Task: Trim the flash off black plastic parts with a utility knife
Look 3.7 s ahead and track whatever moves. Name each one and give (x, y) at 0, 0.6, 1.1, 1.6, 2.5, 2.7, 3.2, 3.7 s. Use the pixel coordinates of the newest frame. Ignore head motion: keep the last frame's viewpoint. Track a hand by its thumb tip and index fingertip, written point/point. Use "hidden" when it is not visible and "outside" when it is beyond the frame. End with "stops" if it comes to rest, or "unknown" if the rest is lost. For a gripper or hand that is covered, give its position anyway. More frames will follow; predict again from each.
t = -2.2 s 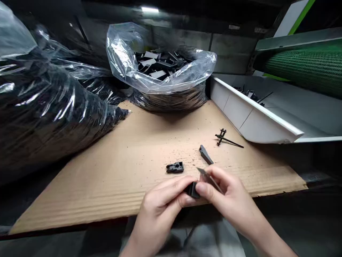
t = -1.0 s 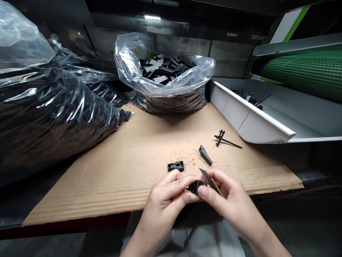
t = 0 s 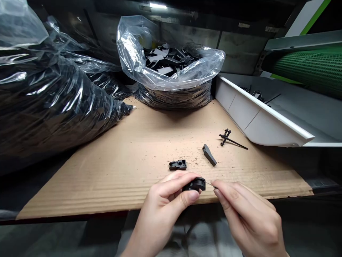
utility knife: (213, 186) (215, 201) (222, 198) (218, 198) (213, 195) (209, 191) (226, 188) (230, 191)
black plastic housing: (196, 185) (199, 194) (203, 195) (206, 199) (200, 185) (199, 183) (201, 187) (199, 185)
left hand: (198, 190)/(205, 183) (199, 198)/(207, 187) (199, 197)/(213, 193) (197, 200)/(216, 197) (202, 195)/(203, 178) (201, 192)/(202, 177) (203, 195)/(208, 182) (204, 191)/(206, 185)
right hand: (220, 197)/(211, 188) (212, 200)/(213, 220) (224, 205)/(227, 230) (218, 201)/(224, 231) (216, 209)/(207, 191) (212, 206)/(203, 188) (211, 189)/(206, 176) (217, 191)/(213, 183)

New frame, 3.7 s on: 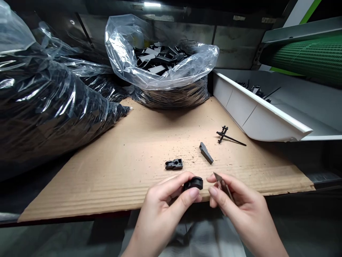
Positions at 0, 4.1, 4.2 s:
utility knife: (225, 189) (211, 193) (211, 193)
black plastic housing: (174, 165) (189, 181) (188, 181)
left hand: (198, 190)/(200, 184) (188, 187)/(194, 176) (187, 188)/(193, 177)

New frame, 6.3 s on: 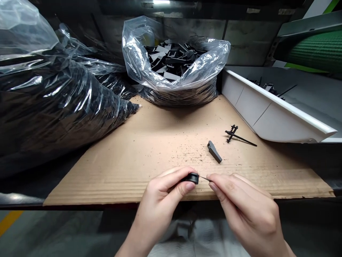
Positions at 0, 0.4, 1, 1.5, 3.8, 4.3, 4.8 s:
utility knife: (206, 179) (206, 179) (205, 205) (209, 184) (262, 184) (219, 185) (206, 176)
black plastic housing: (191, 178) (192, 179) (194, 186) (198, 187) hidden hidden hidden
flat tapered black plastic lever: (214, 151) (214, 151) (214, 151) (214, 151) (214, 151) (194, 162) (193, 172)
left hand: (194, 181)/(200, 175) (194, 182)/(205, 176) (194, 188)/(208, 185) (186, 189)/(202, 180) unknown
right hand: (216, 187)/(206, 181) (215, 187)/(205, 181) (203, 201)/(206, 223) (213, 188)/(215, 208) (221, 161)/(215, 155) (212, 184)/(202, 170) (212, 179)/(205, 179)

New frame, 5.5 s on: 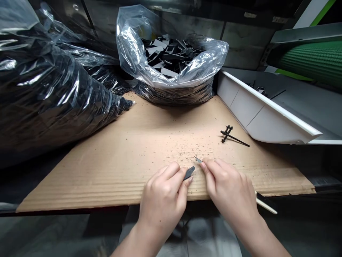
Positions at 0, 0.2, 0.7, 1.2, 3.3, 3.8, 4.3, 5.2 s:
utility knife: (201, 163) (205, 165) (223, 174) (223, 177) (292, 76) (299, 72) (316, 62) (236, 153)
flat tapered black plastic lever: (189, 173) (189, 173) (192, 180) (194, 178) hidden hidden hidden hidden
black plastic housing: hidden hidden hidden hidden hidden hidden (223, 116) (184, 173)
black plastic housing: hidden hidden hidden hidden hidden hidden (231, 102) (176, 159)
flat tapered black plastic lever: hidden hidden hidden hidden hidden hidden (289, 122) (202, 153)
black plastic sprue: hidden hidden hidden hidden hidden hidden (252, 111) (203, 149)
left hand: (187, 176)/(190, 180) (186, 177)/(189, 180) (188, 184)/(201, 174) (192, 184)/(203, 179) unknown
right hand: (205, 169)/(201, 172) (210, 169)/(204, 167) (204, 169)/(199, 174) (209, 171)/(204, 185) (286, 83)/(287, 81) (277, 83)/(279, 81) (254, 87)/(260, 72) (213, 129)/(214, 139)

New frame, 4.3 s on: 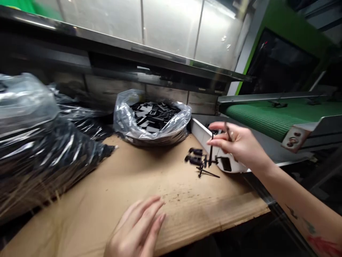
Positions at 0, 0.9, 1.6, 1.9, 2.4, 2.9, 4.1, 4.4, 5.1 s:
utility knife: (229, 132) (210, 188) (193, 222) (193, 224) (193, 223) (203, 221) (190, 222) (189, 232) (194, 222)
black plastic housing: (193, 161) (169, 219) (181, 217) (182, 220) (183, 225) (190, 236) (178, 224) (179, 229) (182, 228)
black plastic housing: (196, 151) (161, 204) stops
flat tapered black plastic lever: (226, 164) (184, 192) stops
black plastic sprue: (211, 155) (185, 188) (188, 168) stops
right hand: (206, 143)/(208, 133) (190, 169)/(192, 176) (201, 229)/(189, 223) (199, 228)/(189, 221) (199, 224)/(194, 231) (194, 226)/(194, 224) (192, 226)/(190, 238) (188, 236)/outside (193, 226)/(200, 252)

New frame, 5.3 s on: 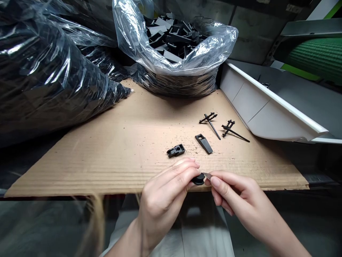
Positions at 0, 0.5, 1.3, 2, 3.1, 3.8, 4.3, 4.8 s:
utility knife: (209, 176) (209, 212) (204, 172) (215, 158) (201, 172) (201, 173) hidden hidden
black plastic housing: (198, 178) (198, 179) (193, 167) (192, 173) (196, 167) (196, 166) hidden hidden
left hand: (188, 181)/(204, 175) (191, 182)/(203, 175) (195, 172)/(198, 162) (201, 178)/(207, 173) (191, 167)/(200, 160) (190, 164)/(201, 161) unknown
right hand: (210, 178)/(220, 204) (207, 200)/(212, 225) (209, 185)/(200, 171) (198, 159)/(199, 163) (203, 180)/(193, 177) (201, 179)/(197, 197) unknown

